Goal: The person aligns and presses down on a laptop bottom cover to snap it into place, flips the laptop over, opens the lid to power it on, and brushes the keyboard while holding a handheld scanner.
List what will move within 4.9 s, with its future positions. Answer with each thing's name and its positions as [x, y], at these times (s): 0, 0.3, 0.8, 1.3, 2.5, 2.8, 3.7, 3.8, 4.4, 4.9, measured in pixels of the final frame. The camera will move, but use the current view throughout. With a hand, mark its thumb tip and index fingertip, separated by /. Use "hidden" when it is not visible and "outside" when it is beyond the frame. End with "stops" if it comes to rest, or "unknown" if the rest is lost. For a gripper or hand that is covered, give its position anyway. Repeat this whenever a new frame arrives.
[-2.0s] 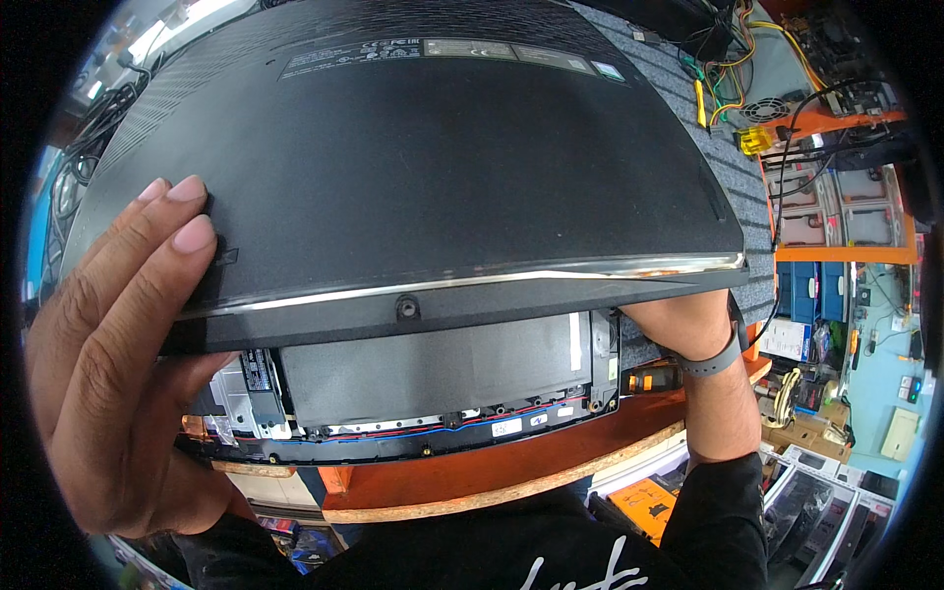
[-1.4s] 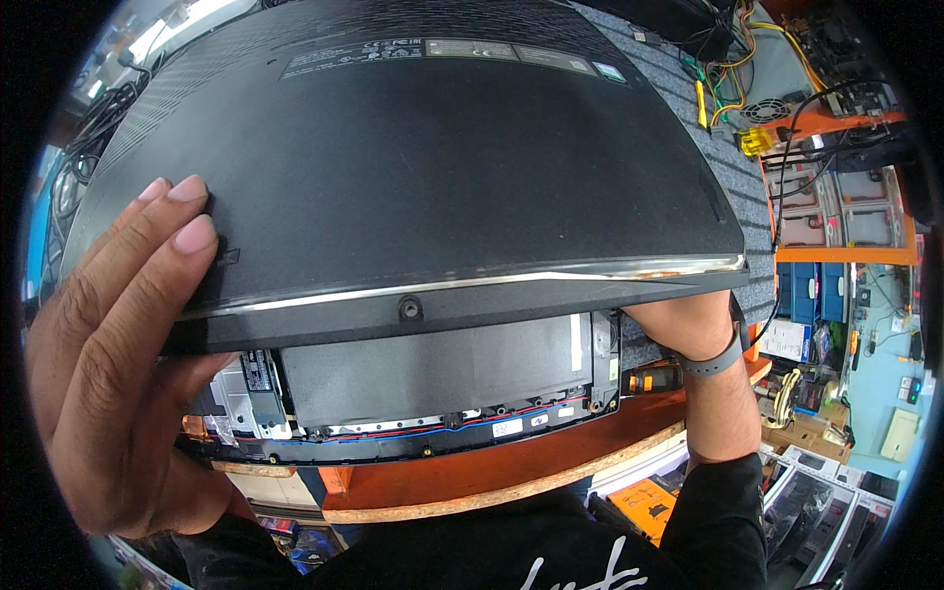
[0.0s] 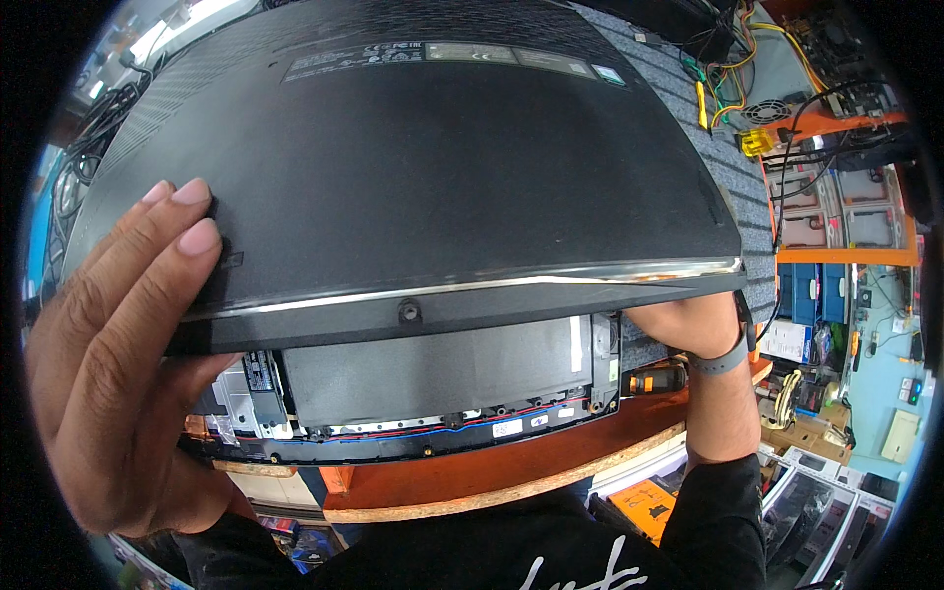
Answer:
black laptop bottom cover: [422, 168] [423, 167] [423, 168] [424, 169] [424, 145] [436, 145] [460, 153] [458, 152] [458, 150] [420, 160]
left hand: [166, 344]/[216, 240] [162, 339]/[217, 239] [167, 340]/[214, 236] [169, 353]/[216, 244] [173, 345]/[189, 232] [184, 343]/[202, 223] [137, 333]/[176, 232] [140, 332]/[177, 236] [149, 338]/[179, 240] [136, 336]/[191, 239]
right hand: [598, 286]/[601, 256] [587, 291]/[588, 260] [588, 300]/[588, 263] [587, 297]/[584, 260] [645, 273]/[657, 259] [652, 228]/[644, 198] [648, 291]/[643, 261] [648, 291]/[644, 264] [649, 284]/[640, 253] [583, 301]/[585, 278]

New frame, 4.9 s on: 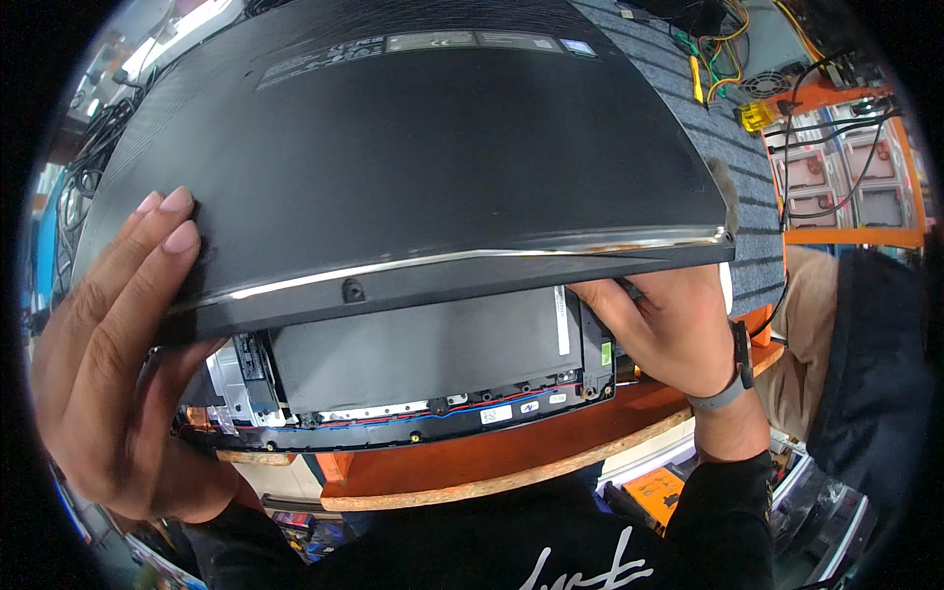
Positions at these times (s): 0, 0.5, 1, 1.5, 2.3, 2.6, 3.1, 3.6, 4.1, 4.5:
black laptop bottom cover: [395, 150] [390, 154] [385, 155] [384, 158] [387, 161] [382, 162] [387, 161] [386, 160] [376, 163] [388, 161]
left hand: [139, 333]/[183, 241] [148, 330]/[199, 238] [163, 340]/[188, 217] [151, 342]/[188, 231] [182, 354]/[190, 234] [163, 353]/[179, 245] [157, 344]/[184, 228] [181, 360]/[196, 249] [180, 372]/[181, 248] [168, 346]/[188, 226]
right hand: [571, 283]/[573, 260] [599, 271]/[591, 243] [585, 272]/[577, 240] [583, 248]/[581, 235] [583, 273]/[589, 244] [582, 273]/[587, 250] [576, 266]/[591, 251] [577, 280]/[594, 263] [567, 276]/[587, 253] [575, 273]/[585, 228]

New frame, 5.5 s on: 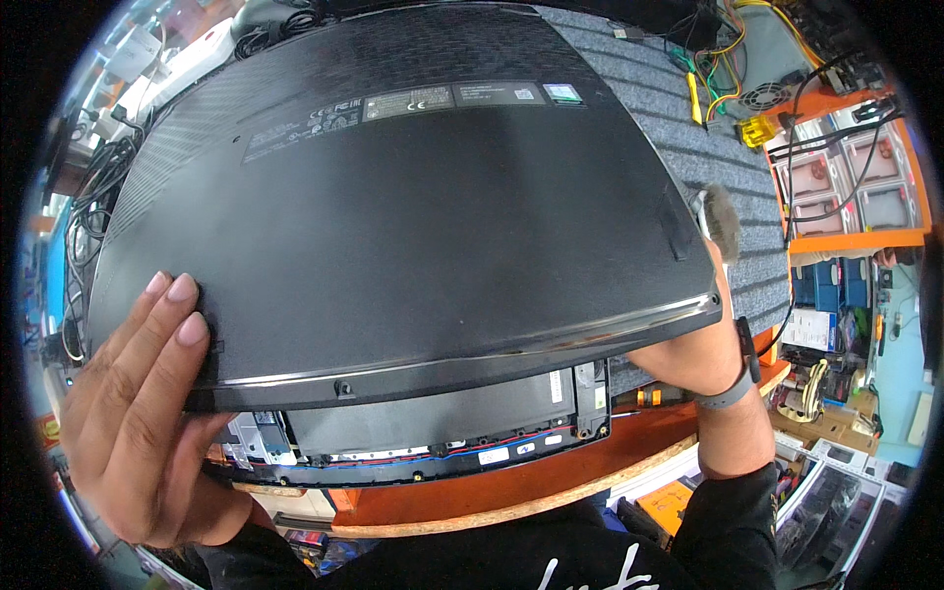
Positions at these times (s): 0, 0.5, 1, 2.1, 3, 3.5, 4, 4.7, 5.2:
black laptop bottom cover: [386, 221] [392, 226] [392, 227] [412, 221] [382, 226] stops
left hand: [219, 422]/[186, 315] [203, 420]/[193, 321] [206, 417]/[198, 321] [187, 404]/[182, 317] [196, 408]/[202, 316] [212, 416]/[201, 317] [209, 411]/[199, 316] [208, 416]/[201, 316] [210, 413]/[210, 316]
right hand: [607, 305]/[597, 254] [587, 321]/[576, 285] [585, 328]/[574, 289] [664, 273]/[662, 253] [598, 321]/[582, 296] [590, 331]/[575, 304] [589, 330]/[575, 305] [591, 336]/[575, 310] [592, 337]/[571, 312]

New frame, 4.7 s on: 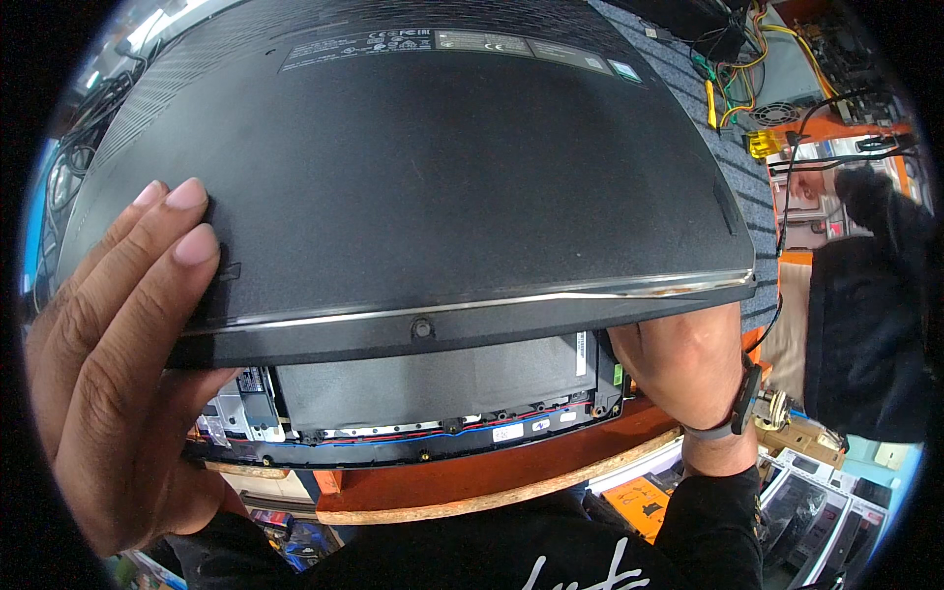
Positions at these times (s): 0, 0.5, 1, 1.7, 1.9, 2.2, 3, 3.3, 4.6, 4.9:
left hand: [187, 377]/[195, 239] [189, 374]/[205, 243] [201, 382]/[211, 246] [199, 378]/[200, 229] [188, 382]/[190, 238] [175, 378]/[183, 243] [193, 404]/[199, 247] [200, 404]/[205, 246] [197, 384]/[204, 246] [197, 393]/[205, 252]

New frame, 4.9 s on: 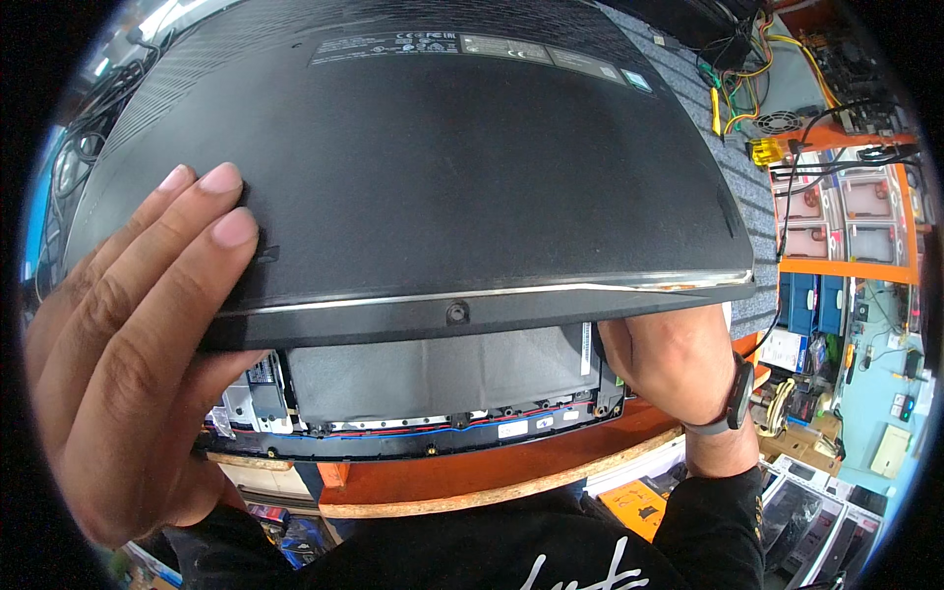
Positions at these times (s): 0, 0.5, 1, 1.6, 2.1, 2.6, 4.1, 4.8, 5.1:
black laptop bottom cover: [450, 162] [448, 167] [450, 168] [442, 168] [406, 141] [242, 117] [282, 133] [294, 120] [309, 136]
left hand: [207, 379]/[226, 233] [208, 390]/[215, 222] [221, 384]/[219, 225] [229, 389]/[227, 236] [239, 339]/[239, 222] [95, 335]/[50, 238] [76, 219]/[105, 205] [89, 286]/[80, 196] [136, 305]/[86, 221]
right hand: [604, 312]/[592, 287] [604, 311]/[596, 285] [611, 303]/[612, 276] [609, 301]/[607, 276] [706, 342]/[752, 307] [662, 252]/[681, 179] [684, 109]/[650, 104] [689, 109]/[658, 87] [680, 110]/[654, 83]

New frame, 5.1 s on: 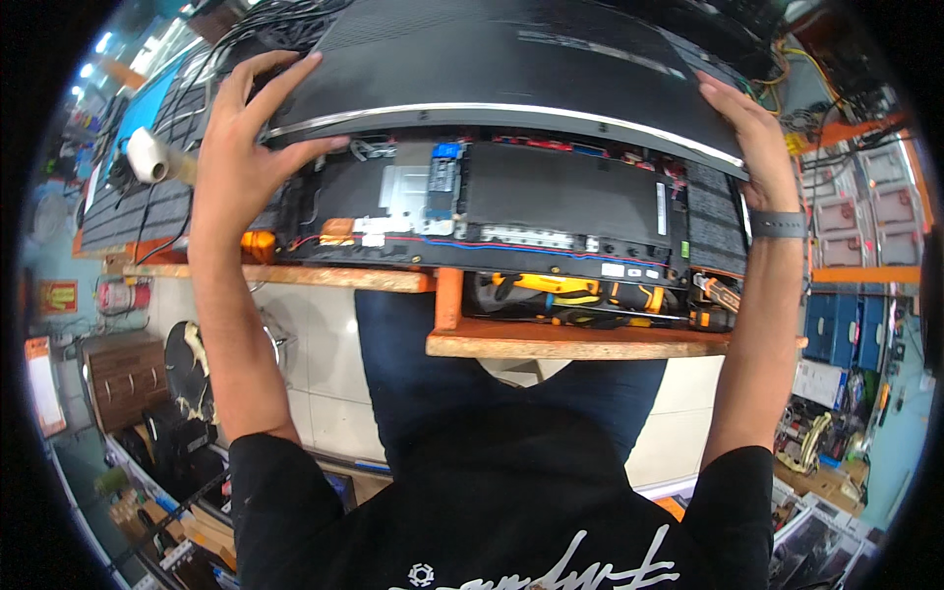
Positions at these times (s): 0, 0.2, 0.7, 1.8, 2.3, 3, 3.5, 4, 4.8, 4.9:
black laptop bottom cover: [509, 62] [538, 65] [492, 59] [527, 100] [527, 108] stops
metal tweezers: [746, 236] [746, 236] [746, 236] [668, 261] [672, 265] stops
left hand: [318, 139]/[320, 55] [347, 135]/[364, 69] [342, 127]/[363, 70] [314, 172]/[317, 89] [304, 188]/[308, 102] unknown
right hand: [708, 89]/[695, 78] [713, 90]/[699, 80] [773, 181]/[763, 169] [660, 209]/[660, 186] [664, 210]/[663, 192] [668, 219]/[665, 201] [680, 219]/[675, 197] [681, 216]/[674, 197] [675, 213]/[666, 189] [669, 215]/[666, 191]

